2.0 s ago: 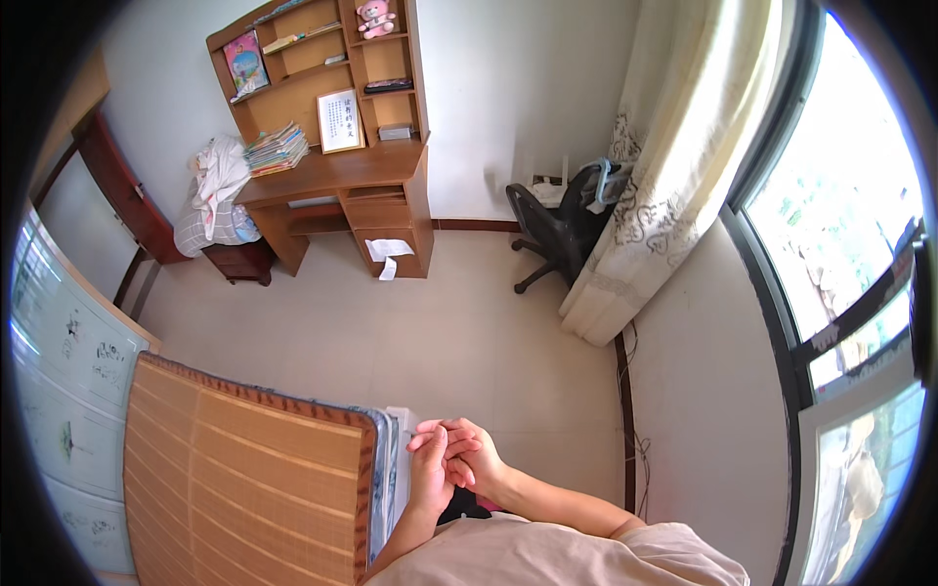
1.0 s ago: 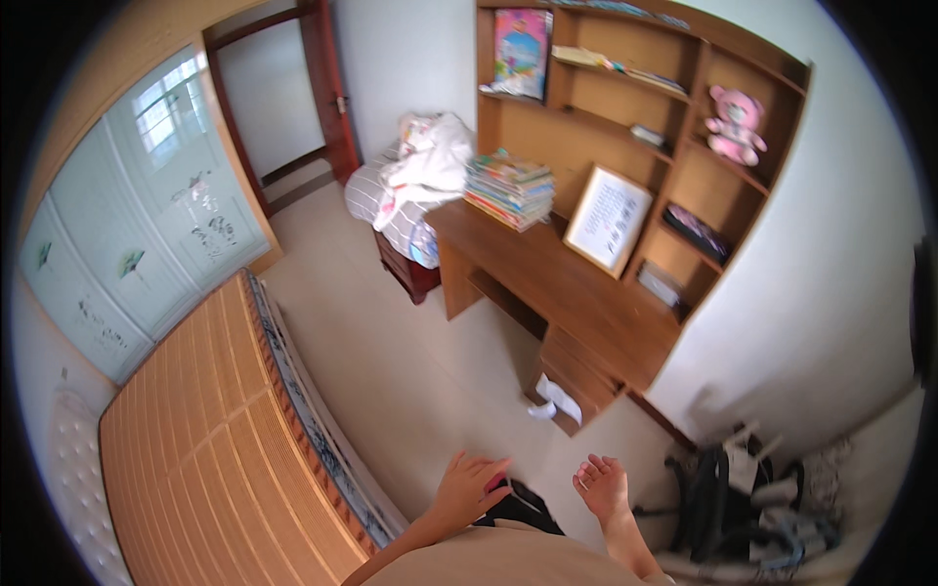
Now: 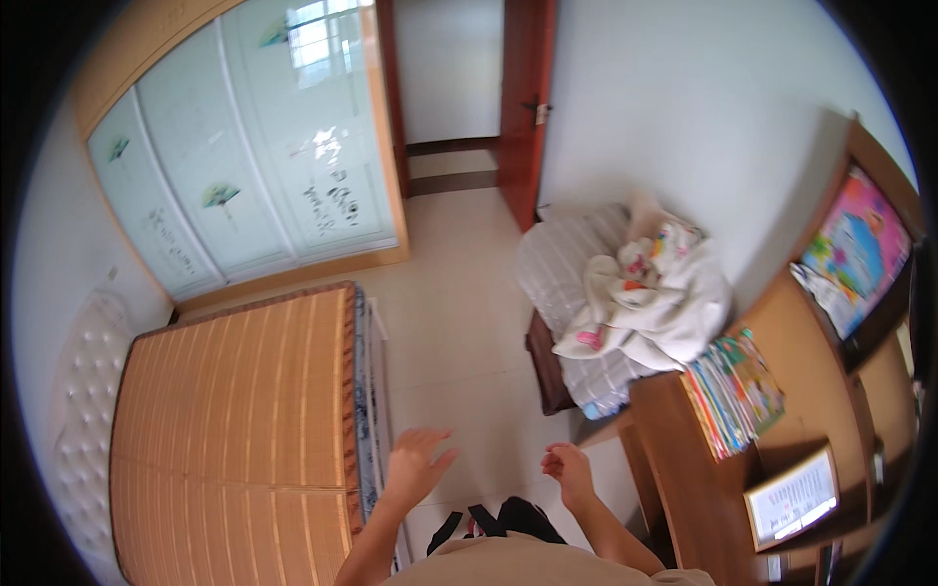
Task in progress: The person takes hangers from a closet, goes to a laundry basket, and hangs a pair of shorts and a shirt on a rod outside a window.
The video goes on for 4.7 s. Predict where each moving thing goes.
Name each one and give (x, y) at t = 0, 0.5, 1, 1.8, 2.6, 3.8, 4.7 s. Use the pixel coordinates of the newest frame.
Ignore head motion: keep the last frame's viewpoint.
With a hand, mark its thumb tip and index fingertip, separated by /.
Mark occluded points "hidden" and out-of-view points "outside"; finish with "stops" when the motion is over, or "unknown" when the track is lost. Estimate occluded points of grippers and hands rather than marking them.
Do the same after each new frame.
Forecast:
frosted glass sliding wardrobe door: (319, 146) (319, 146) (319, 146) (319, 146) (321, 107) (275, 124) (273, 116)
left hand: (453, 453)/(448, 436) (389, 312)/(376, 291) (345, 229)/(336, 231) (346, 108)/(332, 115) (329, 106)/(315, 109) (310, 124)/(294, 127) (347, 161)/(346, 165)
right hand: (556, 450)/(548, 450) (462, 302)/(455, 302) (387, 222)/(385, 217) (381, 147)/(378, 143) (359, 130)/(355, 125) (391, 118)/(392, 112) (378, 99)/(382, 101)

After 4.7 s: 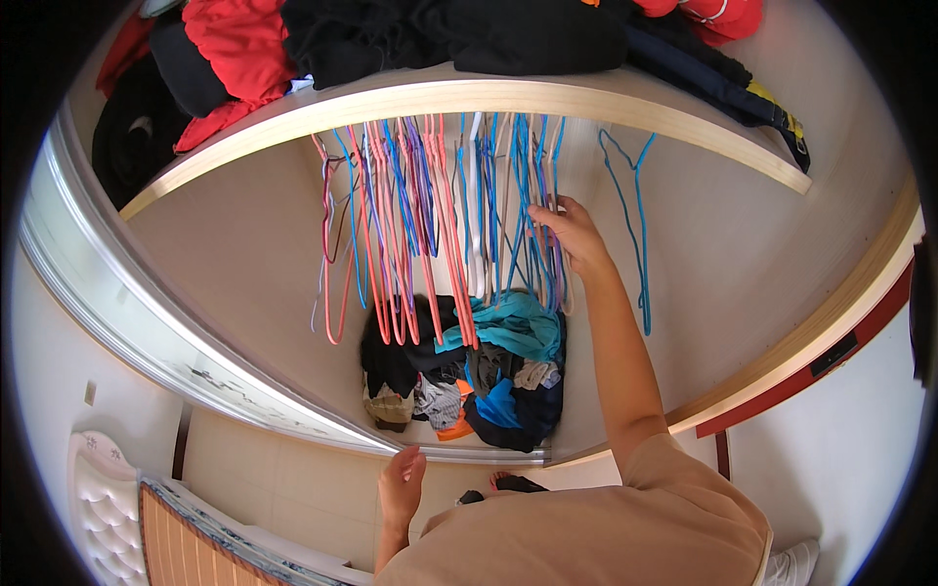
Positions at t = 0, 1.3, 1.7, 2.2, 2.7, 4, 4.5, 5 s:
bunch of blue, purple and beige hangers: (554, 227) (589, 226) (585, 329) (469, 459) (431, 473) (421, 481) stops
left hand: (421, 456)/(416, 448) (411, 469)/(413, 461) (471, 440)/(465, 414) (491, 464)/(477, 465) (439, 486)/(437, 490) (430, 494)/(431, 500) stops
right hand: (530, 208)/(539, 203) (575, 193)/(576, 203) (553, 361)/(558, 361) (489, 477)/(488, 468) (518, 183)/(530, 171) (553, 172)/(553, 179) (549, 207)/(550, 200) (546, 201)/(550, 208)

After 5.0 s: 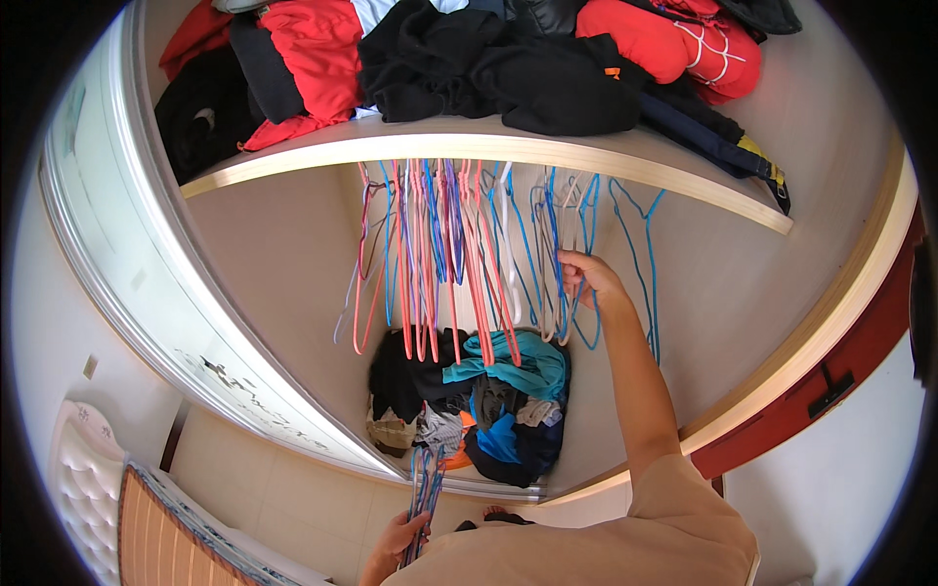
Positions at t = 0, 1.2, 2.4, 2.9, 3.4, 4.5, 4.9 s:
bunch of blue, purple and beige hangers: (424, 498) (418, 498) (446, 472) (456, 498) (404, 509) outside outside
left hand: (427, 512)/(427, 519) (420, 513)/(422, 521) (460, 468)/(462, 474) (467, 478)/(473, 484) (385, 496)/(388, 495) outside outside
right hand: (560, 252)/(562, 259) (570, 239)/(566, 244) (512, 439)/(518, 429) (454, 495)/(477, 492) (437, 490)/(439, 471) outside outside

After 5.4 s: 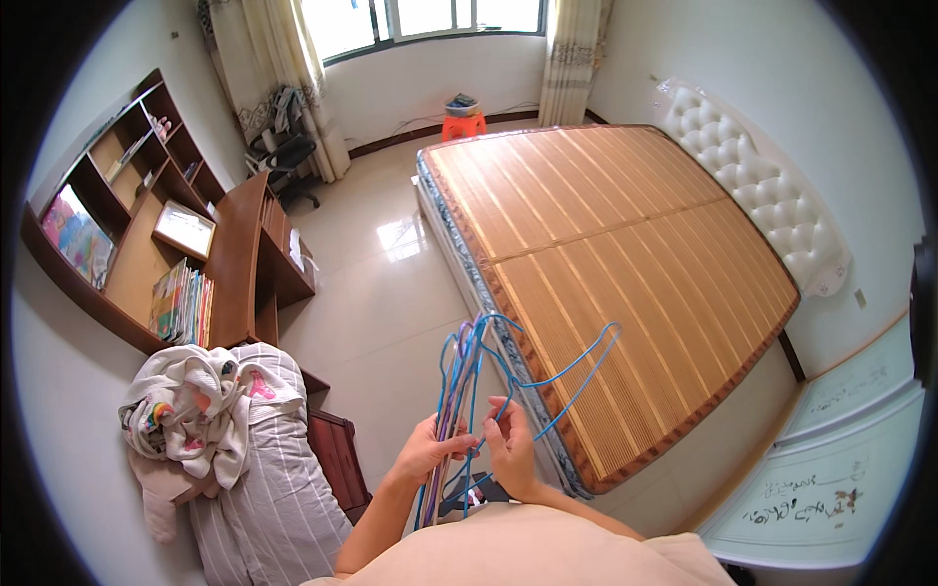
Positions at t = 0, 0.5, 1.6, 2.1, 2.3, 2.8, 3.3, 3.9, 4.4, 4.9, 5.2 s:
bunch of blue, purple and beige hangers: (466, 410) (380, 241) (375, 113) (387, 76) (401, 69) (453, 62) (501, 51) (507, 32) (496, 21) (485, 25) (486, 23)
left hand: (475, 437)/(466, 428) (391, 273)/(391, 270) (371, 124)/(372, 131) (376, 100)/(373, 103) (387, 87)/(388, 91) (436, 75)/(433, 78) (490, 60)/(488, 64) (505, 42)/(502, 45) (498, 32)/(494, 35) (484, 32)/(482, 33) (486, 33)/(483, 34)
right hand: (489, 422)/(493, 401) (390, 250)/(391, 247) (375, 118)/(378, 120) (377, 83)/(383, 84) (391, 74)/(396, 74) (444, 64)/(449, 66) (495, 56)/(495, 58) (521, 52)/(520, 53) (519, 47)/(518, 48) (507, 36)/(506, 37) (500, 33)/(499, 32)

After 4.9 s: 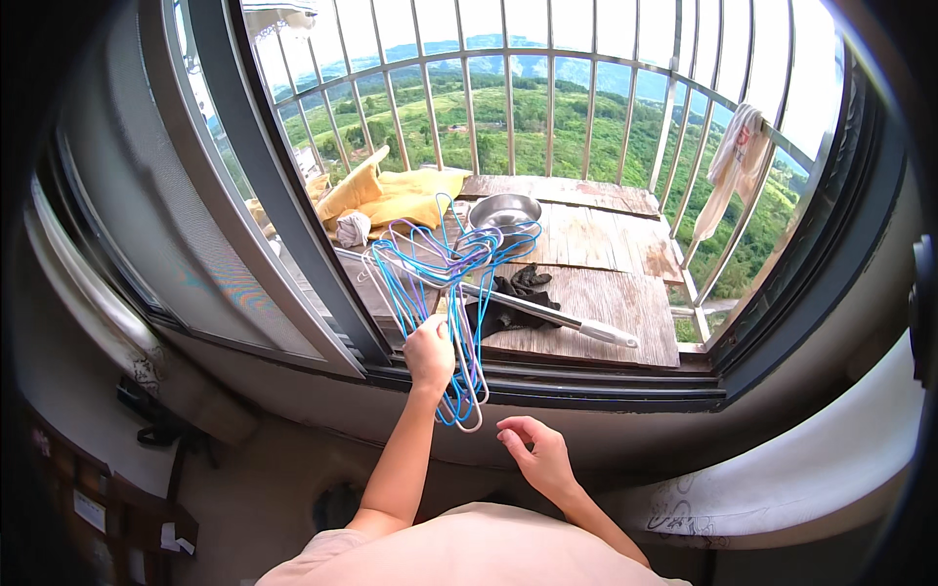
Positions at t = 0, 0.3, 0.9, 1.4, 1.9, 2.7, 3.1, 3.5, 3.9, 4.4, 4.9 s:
beige hanger: hidden hidden (461, 297) (600, 237) (632, 265) (356, 480) (371, 485) (373, 483) (390, 486) (416, 480) (495, 465)
denim shorts: (344, 512) (344, 512) (344, 512) (344, 512) (344, 512) (344, 512) (344, 512) (340, 509) (287, 516) (287, 523) (382, 561)
left hand: (443, 320)/(442, 315) (453, 325)/(444, 325) (386, 299)/(389, 304) (409, 272)/(389, 274) (411, 378)/(405, 377) (398, 508)/(394, 514) (375, 530)/(384, 536) (332, 517)/(338, 523) (242, 498)/(248, 505) (215, 479)/(189, 491) (334, 563)/(337, 552)
right hand: (508, 432)/(505, 424) (490, 380)/(489, 370) (500, 352)/(503, 348) (597, 343)/(607, 322) (620, 369)/(632, 330) (382, 473)/(381, 471) (376, 482)/(383, 480) (380, 482)/(386, 479) (413, 486)/(414, 480) (480, 473)/(472, 464) (562, 413)/(571, 405)

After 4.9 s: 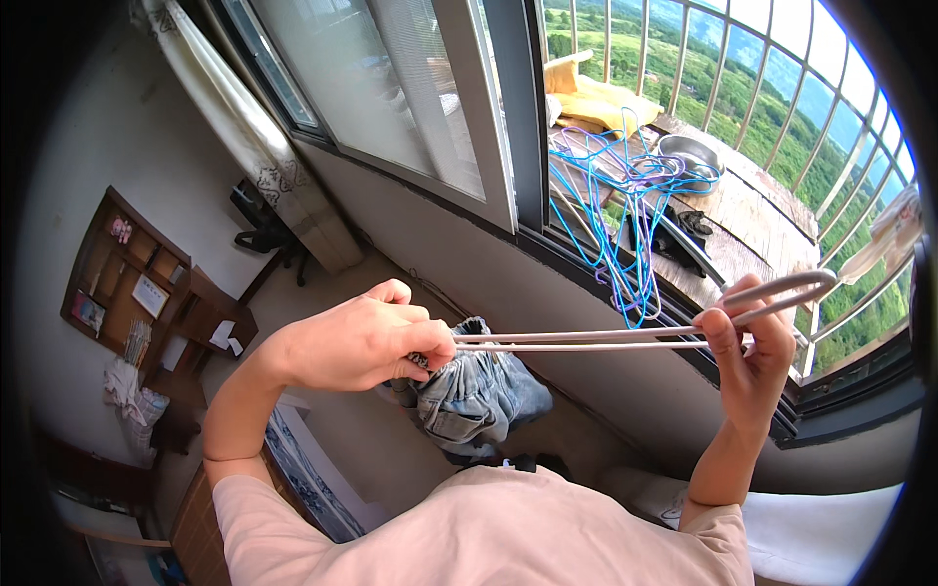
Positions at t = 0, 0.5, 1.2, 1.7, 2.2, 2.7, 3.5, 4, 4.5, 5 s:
beige hanger: (630, 337) (641, 312) (593, 364) (562, 412) (685, 509) (680, 417) (457, 269) (437, 289) (422, 282) (444, 362)
denim shorts: (469, 393) (474, 400) (456, 440) (454, 416) (370, 521) (454, 417) (423, 385) (475, 388) (441, 376) (469, 404)
left hand: (424, 375)/(437, 363) (406, 378)/(421, 389) (416, 388)/(416, 404) (437, 424)/(439, 347) outside (408, 405)/(321, 335) (230, 270)/(246, 299) (225, 307)/(254, 321) (230, 285)/(260, 306) (288, 320)/(288, 328)
right hand: (706, 315)/(711, 317) (720, 289)/(727, 298) (597, 364)/(603, 358) (598, 398)/(585, 397) outside/(796, 559) (597, 458)/(647, 450) (589, 427)/(610, 420) (676, 377)/(707, 379) (639, 371)/(669, 382) (659, 373)/(691, 384)

